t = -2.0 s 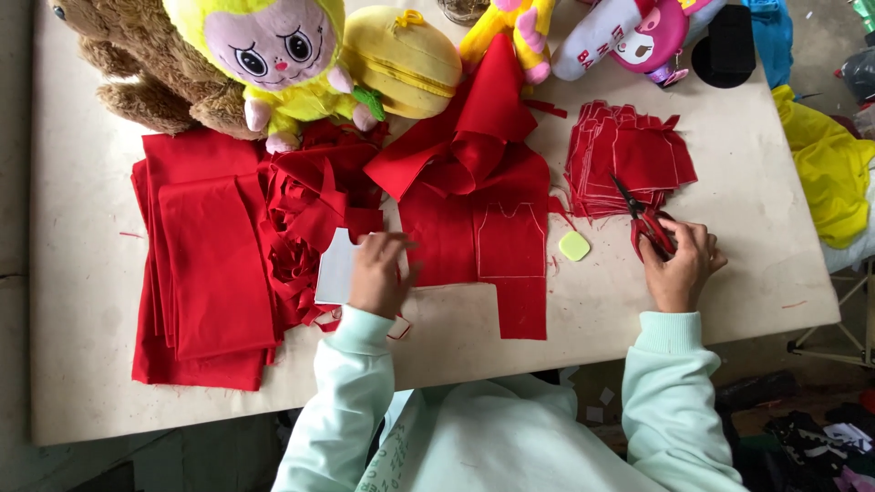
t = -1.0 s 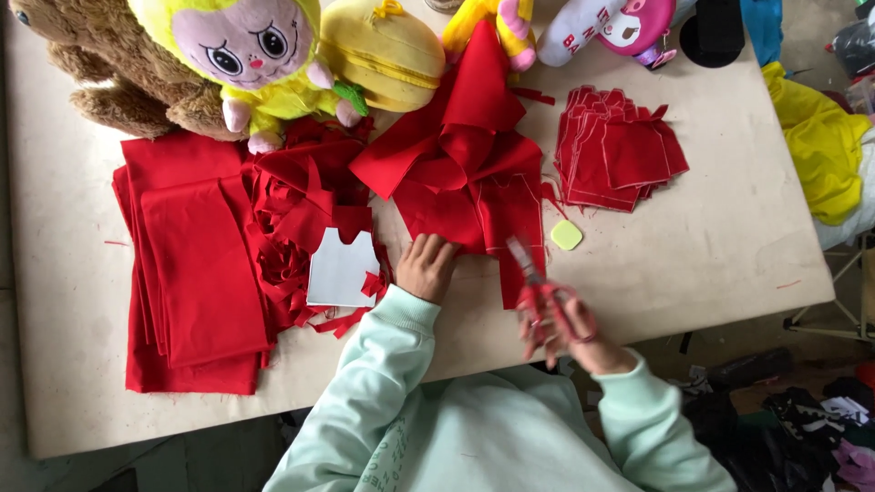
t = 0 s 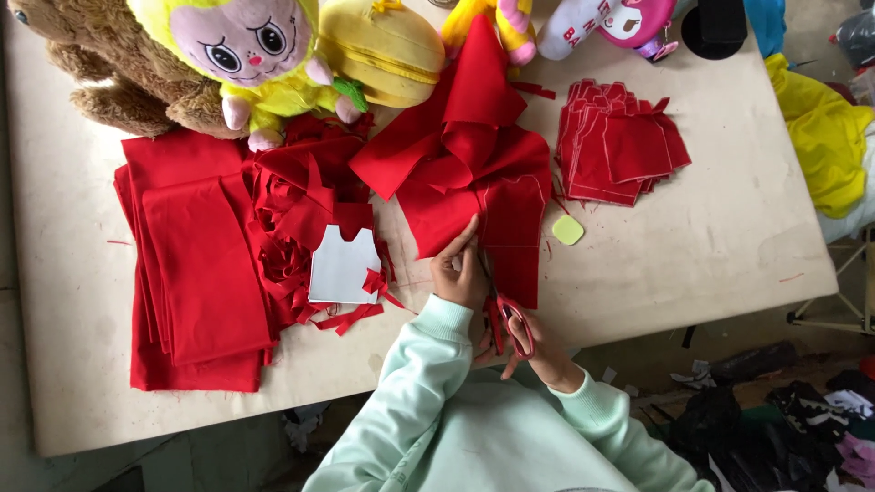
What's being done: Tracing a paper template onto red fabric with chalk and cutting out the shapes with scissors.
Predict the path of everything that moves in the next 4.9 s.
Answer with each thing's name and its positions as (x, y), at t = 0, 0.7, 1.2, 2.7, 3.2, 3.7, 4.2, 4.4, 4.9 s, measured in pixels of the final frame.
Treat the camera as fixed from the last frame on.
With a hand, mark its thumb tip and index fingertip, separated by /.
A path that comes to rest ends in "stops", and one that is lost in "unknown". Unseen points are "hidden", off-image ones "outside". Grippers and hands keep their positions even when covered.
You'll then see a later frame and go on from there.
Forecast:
left hand: (474, 241)/(477, 221) (491, 248)/(476, 219) (485, 257)/(469, 230) stops
right hand: (510, 316)/(492, 298) (515, 326)/(502, 294) (512, 324)/(495, 291) (517, 324)/(488, 311) stops

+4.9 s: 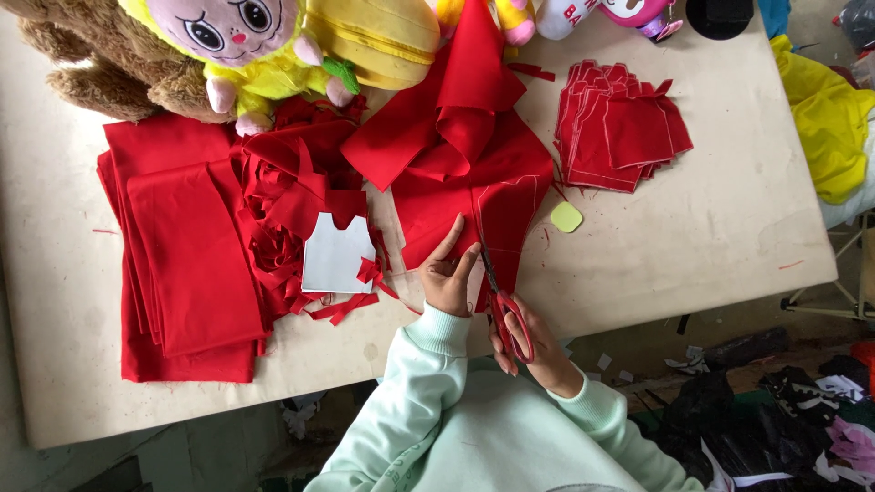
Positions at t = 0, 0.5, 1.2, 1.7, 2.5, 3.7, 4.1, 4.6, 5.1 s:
left hand: (480, 245)/(459, 217) (479, 246)/(458, 217) (479, 247)/(457, 218) (481, 248)/(460, 218) (476, 252)/(456, 225) (478, 266)/(458, 239) (477, 264)/(457, 237) (480, 272)/(461, 242) (478, 272)/(460, 244)

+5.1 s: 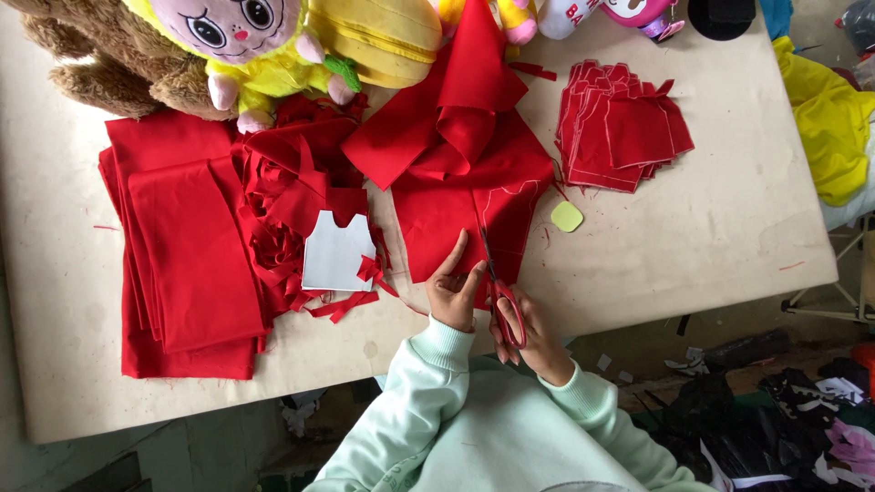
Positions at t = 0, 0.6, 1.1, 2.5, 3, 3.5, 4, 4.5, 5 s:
red-handled scissors: (498, 284) (497, 279) (497, 278) (499, 268) (498, 268) (497, 269) (499, 265) stops
left hand: (481, 270)/(462, 242) (485, 274)/(467, 245) (485, 273)/(468, 244) (489, 277)/(464, 243) (490, 283)/(464, 250) (489, 281)/(464, 247) (488, 279)/(463, 245) (494, 285)/(469, 247) (496, 284)/(469, 245)
right hand: (503, 296)/(487, 305) (505, 285)/(481, 299) (502, 286)/(482, 301) (500, 275)/(492, 295) (502, 272)/(493, 293) (503, 274)/(497, 295) (502, 270)/(492, 290) (502, 266)/(495, 286) (503, 263)/(497, 284)

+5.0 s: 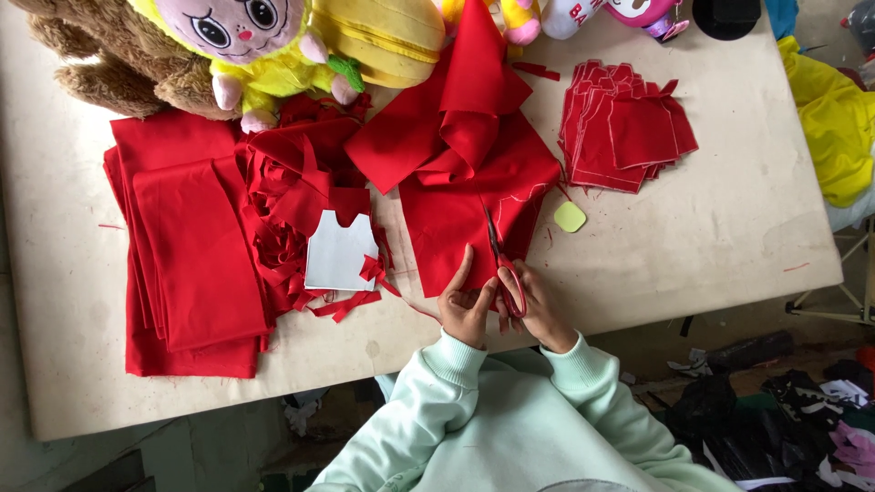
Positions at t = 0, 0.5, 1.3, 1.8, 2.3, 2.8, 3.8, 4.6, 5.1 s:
red-handled scissors: (502, 260) (501, 256) (501, 255) (502, 253) (501, 252) (500, 251) (547, 253) (585, 187) (542, 192)
left hand: (498, 284)/(471, 245) (498, 286)/(472, 247) (492, 285)/(468, 255) (499, 285)/(473, 248) (498, 288)/(472, 251) (501, 288)/(474, 252) (432, 295)/(436, 273) (500, 255)/(453, 200) (476, 223)/(439, 176)
right hand: (505, 263)/(500, 284) (507, 262)/(497, 284) (503, 261)/(498, 281) (505, 253)/(498, 274) (504, 242)/(499, 267) (504, 243)/(500, 271) (545, 278)/(533, 268) (577, 193)/(578, 193) (521, 218)/(537, 192)

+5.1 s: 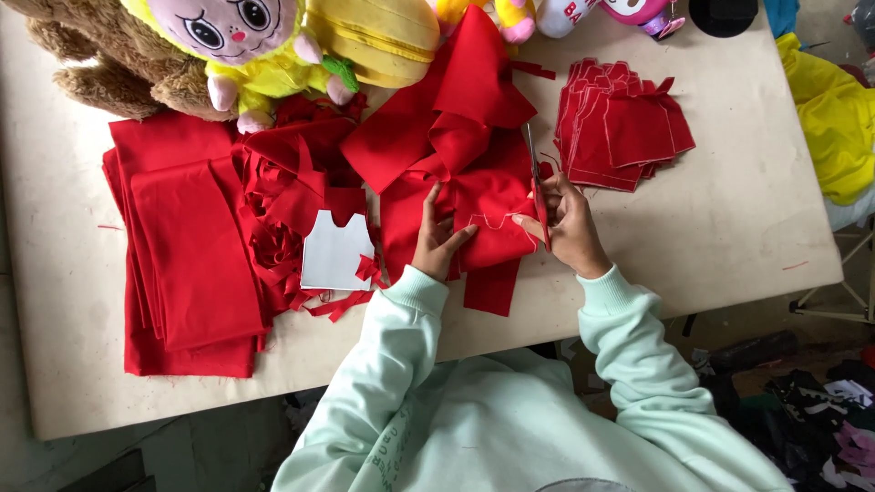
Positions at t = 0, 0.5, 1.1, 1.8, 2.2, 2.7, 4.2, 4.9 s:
red-handled scissors: (539, 194) (541, 207) (586, 224) (587, 213) (577, 215) (577, 214) (580, 214) (569, 217)
left hand: (472, 226)/(436, 179) (467, 224)/(466, 182) (459, 220)/(447, 175) (462, 227)/(443, 170) (468, 233)/(450, 175) (466, 229)/(450, 170) (468, 231)/(454, 171) (476, 235)/(464, 174)
right hand: (517, 220)/(534, 195) (530, 240)/(535, 213) (599, 265)/(590, 233) (602, 254)/(588, 220) (592, 253)/(587, 226) (591, 245)/(580, 222) (591, 242)/(585, 223) (598, 250)/(579, 227)

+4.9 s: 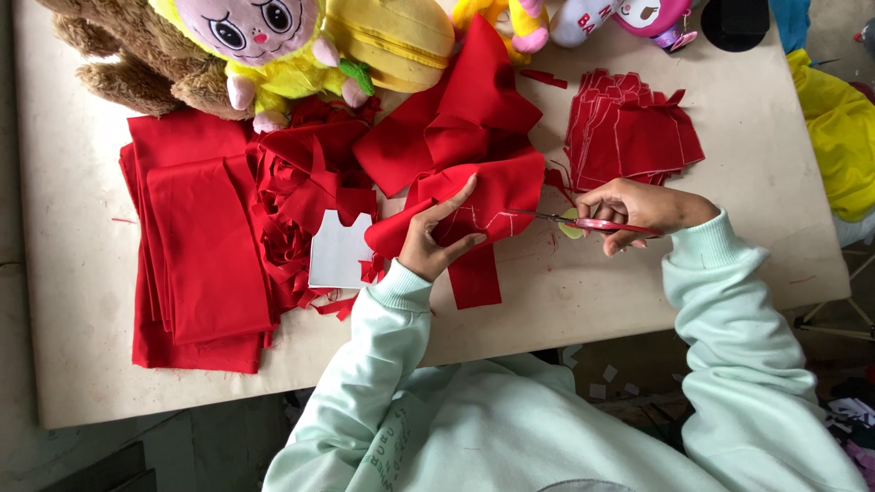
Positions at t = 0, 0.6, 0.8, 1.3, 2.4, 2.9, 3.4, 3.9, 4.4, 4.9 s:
right hand: (605, 256)/(587, 233) (603, 252)/(594, 232) (603, 254)/(593, 232) (602, 258)/(587, 236) (594, 264)/(584, 244) (573, 247)/(579, 242) (589, 262)/(577, 243) (586, 254)/(576, 240) (577, 244)/(580, 239) (569, 251)/(578, 243)

